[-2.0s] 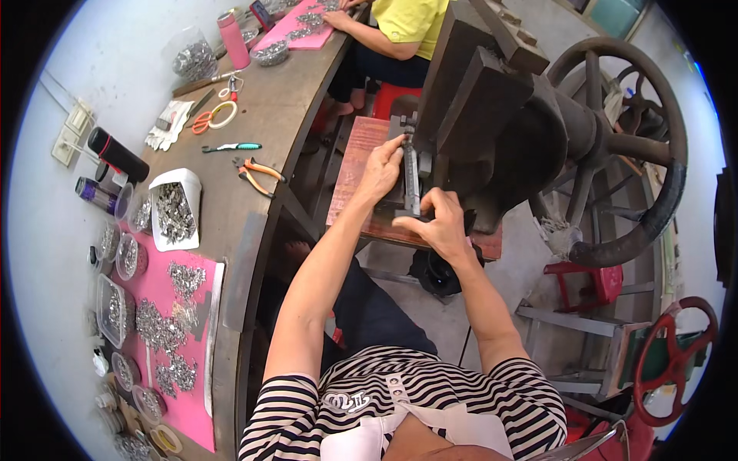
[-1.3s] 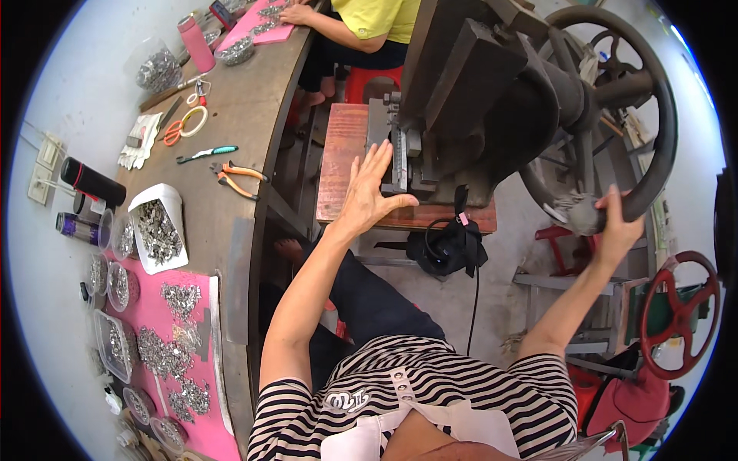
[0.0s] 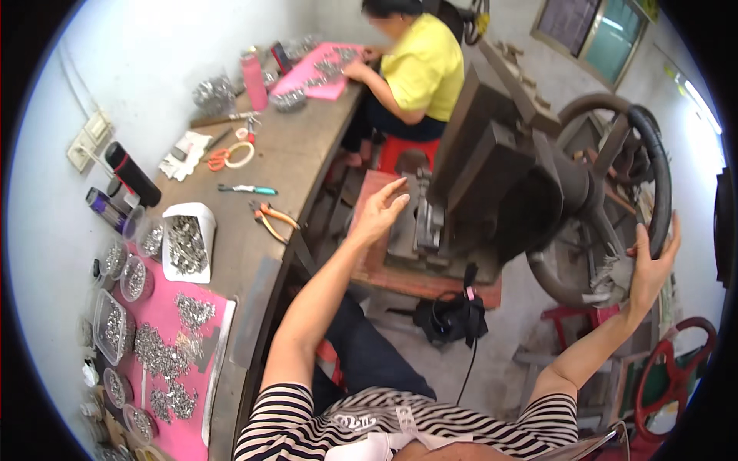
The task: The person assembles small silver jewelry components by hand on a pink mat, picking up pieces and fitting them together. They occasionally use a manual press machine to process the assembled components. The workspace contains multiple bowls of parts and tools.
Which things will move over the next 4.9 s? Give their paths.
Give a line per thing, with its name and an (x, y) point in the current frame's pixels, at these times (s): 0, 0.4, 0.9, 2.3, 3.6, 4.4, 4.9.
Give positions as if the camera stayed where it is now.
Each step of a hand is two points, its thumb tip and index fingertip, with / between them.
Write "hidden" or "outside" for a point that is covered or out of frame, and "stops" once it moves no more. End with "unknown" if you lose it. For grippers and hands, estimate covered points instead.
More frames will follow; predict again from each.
large dark press handwheel: (600, 202) (605, 205) (605, 206) (604, 203) (605, 205) (559, 281) (559, 281)
dark steel slotted jig: (427, 228) (427, 228) (430, 234) (434, 230) (433, 229) (339, 289) (238, 381)
flat silver jig cover bar: (424, 219) (424, 219) (430, 221) hidden (433, 218) (335, 278) (234, 377)
left hand: (410, 202)/(404, 178) (425, 207)/(430, 160) (436, 263)/(422, 218) (447, 256)/(433, 212) (430, 201)/(436, 164) (331, 289)/(320, 275) (243, 389)/(226, 384)
right hand: (645, 223)/(667, 212) (668, 166)/(682, 143) (659, 159)/(672, 141) (662, 178)/(677, 160) (671, 160)/(683, 141) (371, 278)/(367, 249) (263, 353)/(243, 346)

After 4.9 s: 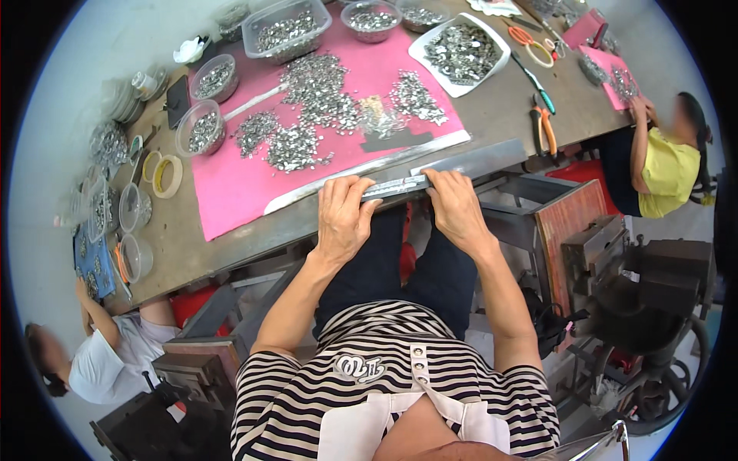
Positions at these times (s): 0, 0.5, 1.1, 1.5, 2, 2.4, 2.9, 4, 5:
dark steel slotted jig: (398, 194) (369, 171) (356, 181) (350, 180) (350, 179) (348, 178) (355, 176) (369, 167) (369, 167)
flat silver jig cover bar: (394, 186) (348, 165) (276, 214) (268, 208) stops
silver link band: hidden hidden (364, 175) (365, 175) (366, 176) (364, 172) (367, 172) (389, 161) (389, 161)
left hand: (375, 201)/(370, 182) (362, 187)/(360, 169) (274, 225)/(283, 214) (329, 198)/(324, 192) (331, 194)/(329, 176) (331, 192)/(331, 177) (331, 193)/(329, 179) (375, 140)/(374, 134) (380, 98)/(378, 94)
right hand: (431, 194)/(425, 170) (392, 184)/(401, 147) (388, 181)/(397, 152) (397, 171)/(399, 153) (397, 162)/(394, 156) (396, 157)/(394, 155) (405, 117)/(404, 114) (405, 123)/(406, 120) (401, 124)/(402, 121)

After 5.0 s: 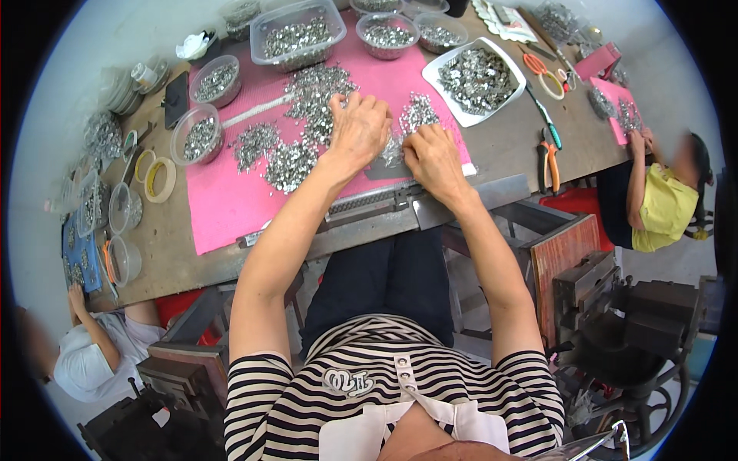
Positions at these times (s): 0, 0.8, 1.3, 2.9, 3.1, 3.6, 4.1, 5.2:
dark steel slotted jig: (369, 206) (373, 212) (378, 205) (359, 214) (370, 210) (371, 206) (358, 213) (338, 218)
silver link band: (369, 199) (384, 192) (395, 187) (371, 195) (378, 193) (416, 184) (400, 189) (370, 199)
left hand: (388, 121)/(386, 116) (374, 200)/(373, 194) (378, 199)/(376, 192) (367, 199)/(365, 188) (376, 197)/(370, 185) (352, 227)/(337, 199) (339, 226)/(329, 201) (326, 191)/(306, 133)
right hand: (406, 149)/(408, 147) (391, 198)/(392, 194) (420, 145)/(425, 146) (387, 197)/(386, 191) (396, 195)/(394, 187) (459, 158)/(457, 152) (443, 156)/(447, 153) (389, 189)/(390, 183)

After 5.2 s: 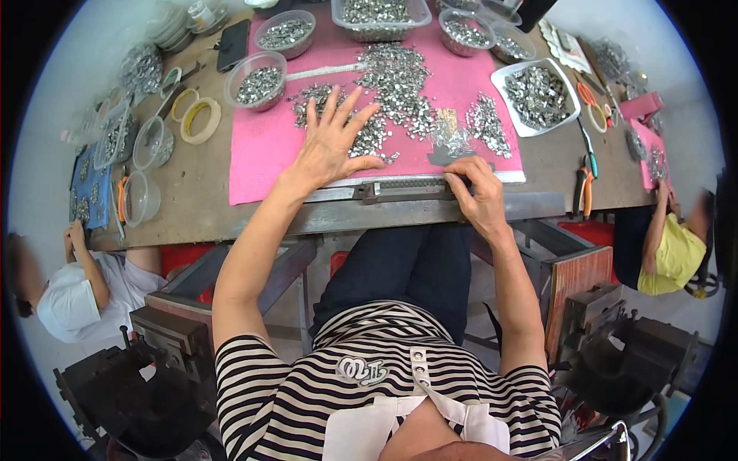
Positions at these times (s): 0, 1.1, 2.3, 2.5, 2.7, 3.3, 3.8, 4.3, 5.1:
dark steel slotted jig: (412, 190) (394, 193) stops
silver link band: (436, 181) (477, 179) stops
left hand: (381, 166)/(375, 104) (352, 154)/(350, 148) (368, 156)/(369, 151) (368, 162)/(366, 157) (367, 161)/(365, 156) (383, 189)/(381, 182) (369, 160)/(368, 155) (372, 157)/(370, 153) (386, 183)/(387, 177)
right hand: (445, 177)/(448, 171) (406, 154)/(403, 150) (407, 161)/(405, 157) (405, 162)/(405, 158) (401, 162)/(403, 159) (403, 187)/(403, 182) (396, 164)/(392, 158) (391, 156)/(392, 152) (409, 189)/(408, 183)

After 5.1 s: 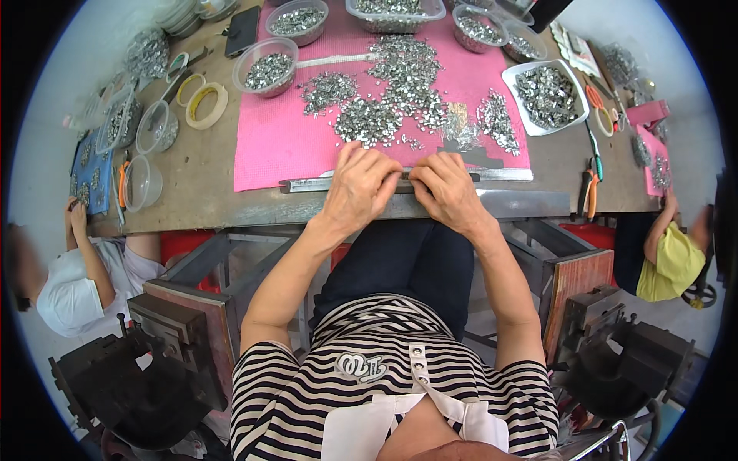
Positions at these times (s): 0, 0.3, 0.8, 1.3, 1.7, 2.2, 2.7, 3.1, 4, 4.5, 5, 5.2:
silver link band: (487, 174) (487, 174) (487, 174) (487, 174) (487, 174) (487, 174) (487, 174) (487, 174) (487, 174) (487, 174) (428, 171) (429, 171)
left hand: (393, 175)/(395, 168) (381, 147)/(380, 141) (394, 163)/(393, 159) (406, 179)/(407, 172) (387, 158)/(387, 138) (367, 160)/(368, 152) (377, 151)/(374, 148) (373, 150)/(373, 145) (374, 152)/(373, 149) (419, 180)/(420, 173) (412, 174)/(414, 167) (413, 172)/(415, 167)
right hand: (417, 182)/(416, 176) (408, 147)/(407, 142) (418, 162)/(423, 156) (422, 181)/(425, 176) (409, 157)/(399, 143) (416, 155)/(411, 148) (399, 148)/(402, 145) (428, 179)/(433, 175) (408, 141)/(409, 139) (448, 154)/(446, 147) (435, 181)/(435, 174) (438, 182)/(437, 173)

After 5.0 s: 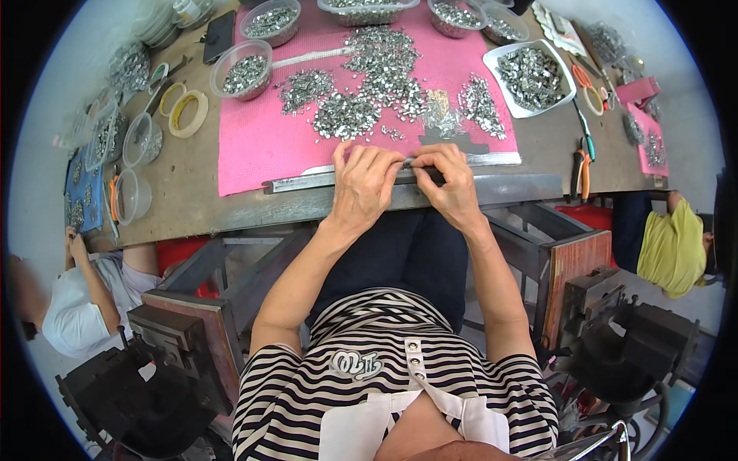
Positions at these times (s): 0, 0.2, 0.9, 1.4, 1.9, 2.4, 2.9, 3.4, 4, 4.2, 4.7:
left hand: (395, 165)/(397, 158) (396, 164)/(398, 158) (375, 187)/(359, 167) (375, 196)/(361, 182) (400, 176)/(398, 146) (393, 165)/(388, 131) (365, 197)/(363, 159) (397, 128)/(389, 93) (368, 148)/(373, 136) (370, 142)/(372, 135) (393, 140)/(388, 136)
right hand: (419, 171)/(418, 164) (423, 171)/(421, 163) (436, 182)/(444, 164) (436, 189)/(446, 177) (437, 182)/(444, 161) (435, 185)/(444, 161) (433, 185)/(443, 162) (417, 125)/(417, 108) (431, 136)/(425, 129) (423, 135)/(418, 129) (418, 133)/(421, 130)

